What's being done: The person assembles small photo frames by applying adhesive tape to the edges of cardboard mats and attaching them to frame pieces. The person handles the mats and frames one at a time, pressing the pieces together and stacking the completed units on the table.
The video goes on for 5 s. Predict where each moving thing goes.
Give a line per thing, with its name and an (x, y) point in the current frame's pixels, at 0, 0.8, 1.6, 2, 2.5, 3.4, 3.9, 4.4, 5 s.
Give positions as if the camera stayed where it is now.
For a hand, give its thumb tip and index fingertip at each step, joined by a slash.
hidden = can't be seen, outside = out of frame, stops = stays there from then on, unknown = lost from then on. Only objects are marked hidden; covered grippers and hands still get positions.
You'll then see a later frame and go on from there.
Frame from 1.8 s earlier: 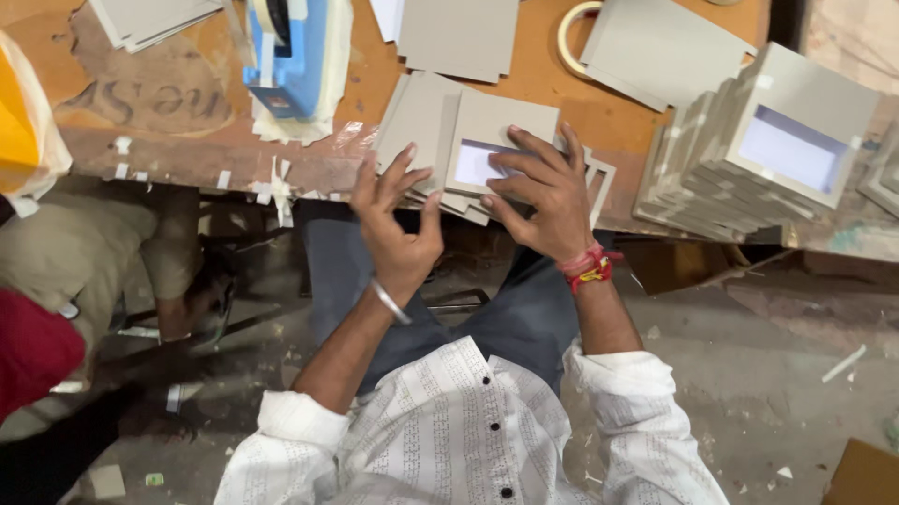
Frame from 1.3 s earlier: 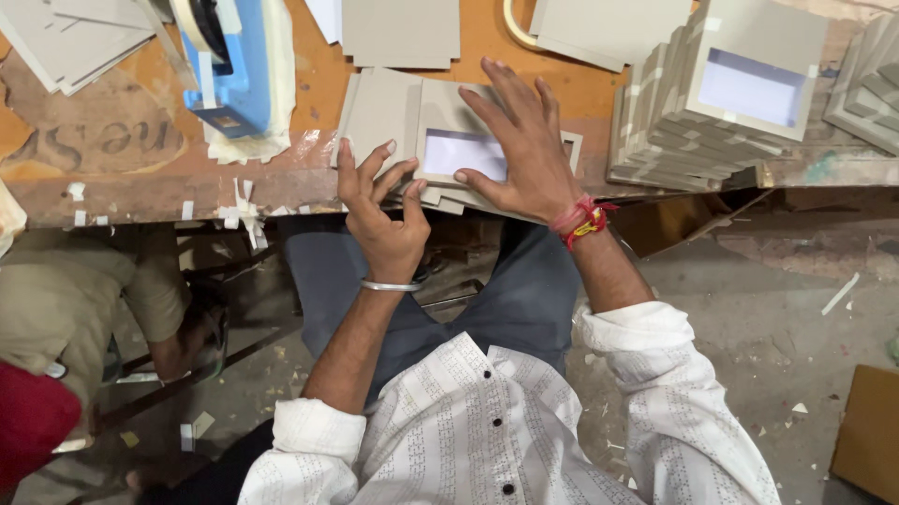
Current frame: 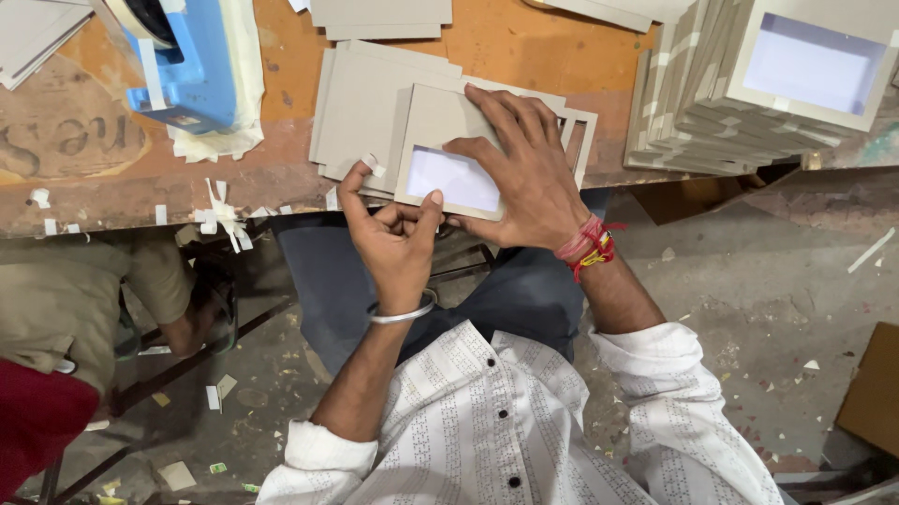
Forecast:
grey cardboard window frame box: (461, 151) (461, 183) (485, 170) (473, 164) (473, 158) (471, 157) (471, 159) (467, 159) (490, 205)
strip of white tape: (372, 164) (346, 197) (315, 109) (372, 160) (409, 157) (402, 178) (470, 232) (475, 246) (482, 264)
left hand: (436, 196)/(368, 160) (429, 222)/(341, 198) (407, 166)/(310, 126) (444, 226)/(366, 155) (445, 215)/(405, 151) (449, 222)/(407, 185) (469, 232)/(440, 190) (466, 214)/(418, 174) (454, 266)/(379, 229)
right hand: (452, 215)/(452, 144) (452, 259)/(454, 172) (462, 284)/(509, 211) (472, 248)/(493, 132) (476, 224)/(482, 138) (488, 223)/(486, 156) (481, 226)/(484, 157) (482, 224)/(482, 158) (485, 273)/(517, 198)

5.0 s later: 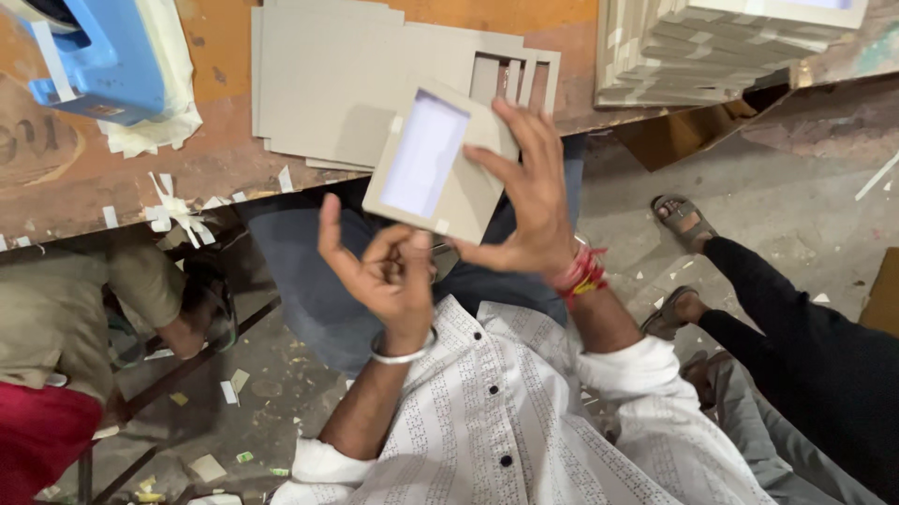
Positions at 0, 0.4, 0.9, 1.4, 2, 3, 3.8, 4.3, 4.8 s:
grey cardboard window frame box: (442, 161) (470, 148) (446, 94) (447, 97) (441, 97) (449, 102) (449, 115) (458, 197) (434, 145)
strip of white tape: (442, 226) (442, 157) (440, 36) (441, 37) (438, 40) (442, 46) (442, 64) (448, 136) (483, 93)
strip of white tape: hidden hidden hidden hidden hidden (79, 180) (349, 152) (314, 191) (322, 173)
left hand: (415, 232)/(329, 203) (395, 163)/(323, 133) (428, 177)/(397, 132) (406, 159)/(404, 148) (64, 73)/(32, 68) (178, 166)/(93, 170) (427, 178)/(346, 142) (447, 256)/(313, 186) (400, 197)/(301, 168)
right hand: (448, 235)/(466, 148) (420, 297)/(478, 218) (433, 203)/(467, 97) (427, 170)/(418, 86) (447, 170)/(440, 100) (454, 181)/(446, 111) (453, 192)/(445, 120) (475, 276)/(459, 187) (425, 252)/(455, 171)

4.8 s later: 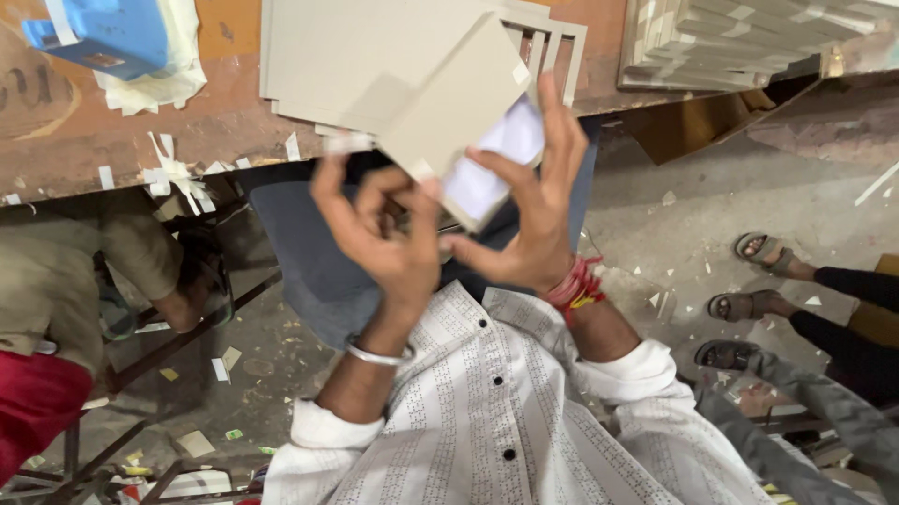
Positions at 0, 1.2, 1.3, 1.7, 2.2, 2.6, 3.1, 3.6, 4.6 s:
grey cardboard window frame box: (464, 123) (849, 15) (841, 18) hidden hidden hidden hidden hidden outside
grey cardboard window blank with white inside: (386, 53) (386, 53) (386, 53) (386, 53) (417, 92) (489, 183) (494, 163) (498, 120) (422, 51)
strip of white tape: (347, 143) (233, 63) (234, 67) (229, 71) (413, 199) (286, 181) (333, 166) (379, 152) (329, 38)
left hand: (424, 175)/(325, 136) (267, 76)/(237, 76) (267, 78)/(235, 75) (272, 90)/(233, 80) (392, 191)/(377, 180) (395, 216)/(298, 177) (443, 231)/(436, 191) (462, 226)/(390, 168) (422, 122)/(320, 45)
right hand: (444, 234)/(483, 153) (851, 43)/(874, 18) (855, 42)/(888, 13) (521, 167)/(529, 147) (509, 202)/(518, 195) (564, 266)/(607, 163) (500, 242)/(509, 207) (519, 172)/(534, 126) (416, 133)/(411, 48)

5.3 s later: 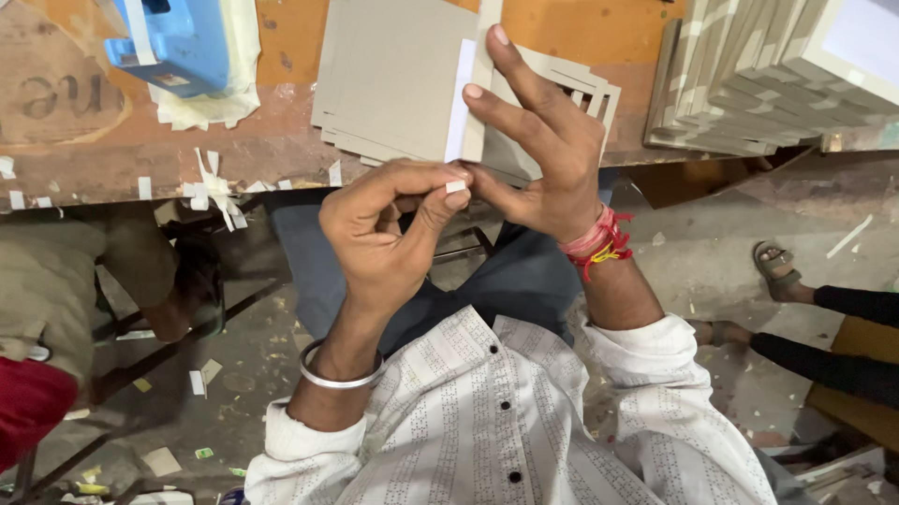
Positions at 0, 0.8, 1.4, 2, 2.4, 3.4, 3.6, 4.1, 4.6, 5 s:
grey cardboard window blank with white inside: (471, 91) (471, 99) (471, 92) (470, 97) (475, 95) (518, 89) (474, 94) (492, 82) (479, 77) (490, 81)
left hand: (462, 186)/(457, 172) (469, 206)/(451, 159) (472, 157)/(414, 97) (479, 157)/(415, 101) (463, 153)/(401, 94) (446, 204)/(401, 153) (454, 180)/(442, 146) (463, 172)/(461, 151) (392, 175)/(390, 167) outside/(128, 31)
right hand: (458, 165)/(471, 92) (466, 165)/(477, 93) (456, 158)/(474, 90) (468, 162)/(476, 86) (459, 156)/(472, 89) (474, 184)/(486, 180) (481, 180)/(486, 176) (470, 173)/(474, 165) (458, 170)/(474, 134) (448, 172)/(467, 130)

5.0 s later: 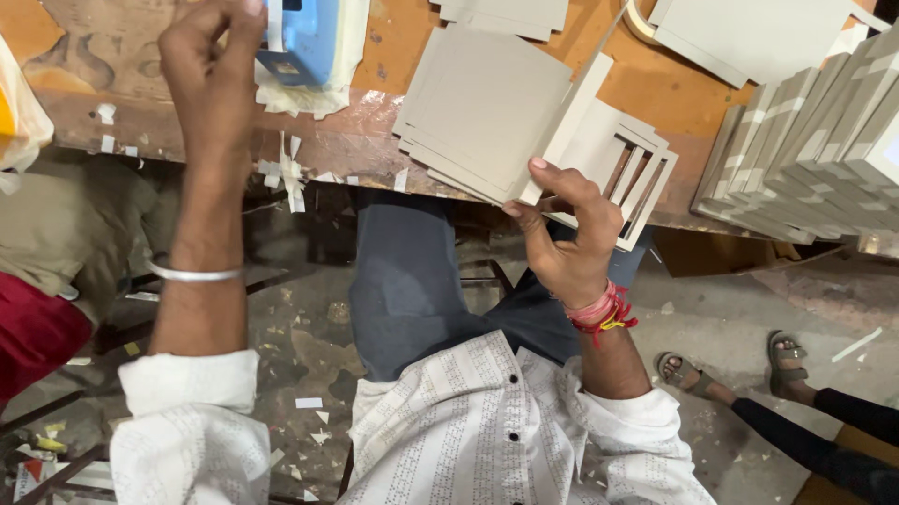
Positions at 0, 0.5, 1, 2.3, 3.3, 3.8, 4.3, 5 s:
grey cardboard window blank with white inside: (565, 126) (559, 127) (555, 140) (546, 159) (538, 218) (533, 181) (540, 171) (558, 177)
strip of white tape: (274, 25) (238, 58) (198, 95) (459, 138) (408, 193) (440, 139) (452, 165) (450, 157)
left hand: outside/(252, 26) (223, 47)/(196, 33) (298, 139)/(205, 98) (505, 204)/(457, 143) (457, 245)/(398, 191) (491, 198)/(422, 141) (479, 206)/(449, 156) (494, 204)/(441, 153)
right hand: (509, 201)/(538, 166) (507, 202)/(539, 174) (514, 206)/(533, 172) (504, 229)/(533, 177) (558, 221)/(571, 203) (572, 149)/(584, 135) (595, 130)/(593, 129) (516, 232)/(534, 214)

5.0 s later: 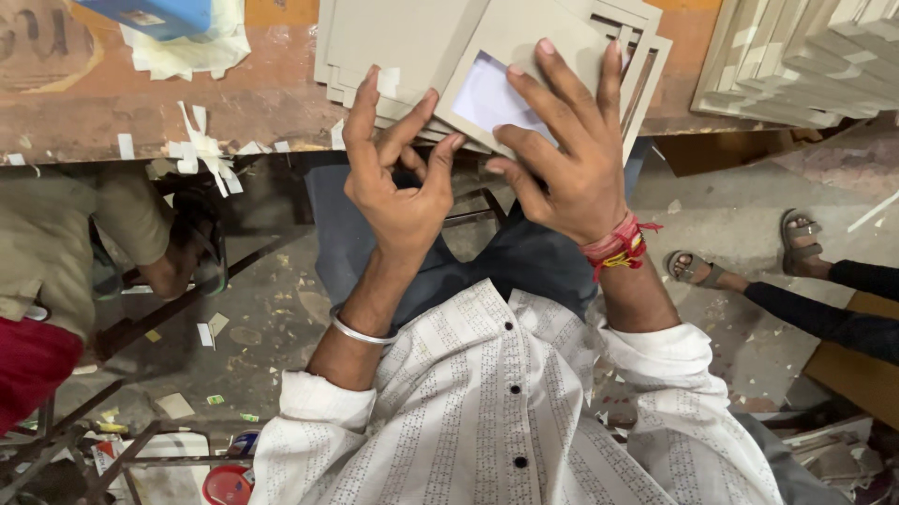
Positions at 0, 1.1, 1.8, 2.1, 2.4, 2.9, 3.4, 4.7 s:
grey cardboard window blank with white inside: (527, 84) (533, 78) (522, 52) (515, 53) (510, 64) (514, 123) (541, 121) (503, 80)
strip of white tape: (388, 81) (472, 143) (466, 151) (460, 141) (459, 148) (476, 174) hidden hidden
left hand: (455, 131)/(372, 77) (469, 145)/(466, 168) (462, 128)/(459, 153) (459, 129)/(457, 151) (458, 131)/(456, 154) (474, 180)/(468, 186) (454, 191)/(410, 137) (460, 147)/(456, 125)
right hand: (488, 161)/(505, 137) (496, 140)/(507, 136) (518, 131)/(492, 114) (510, 132)/(491, 112) (505, 135)/(483, 110) (516, 205)/(509, 171) (541, 206)/(531, 181) (514, 161)/(512, 61)

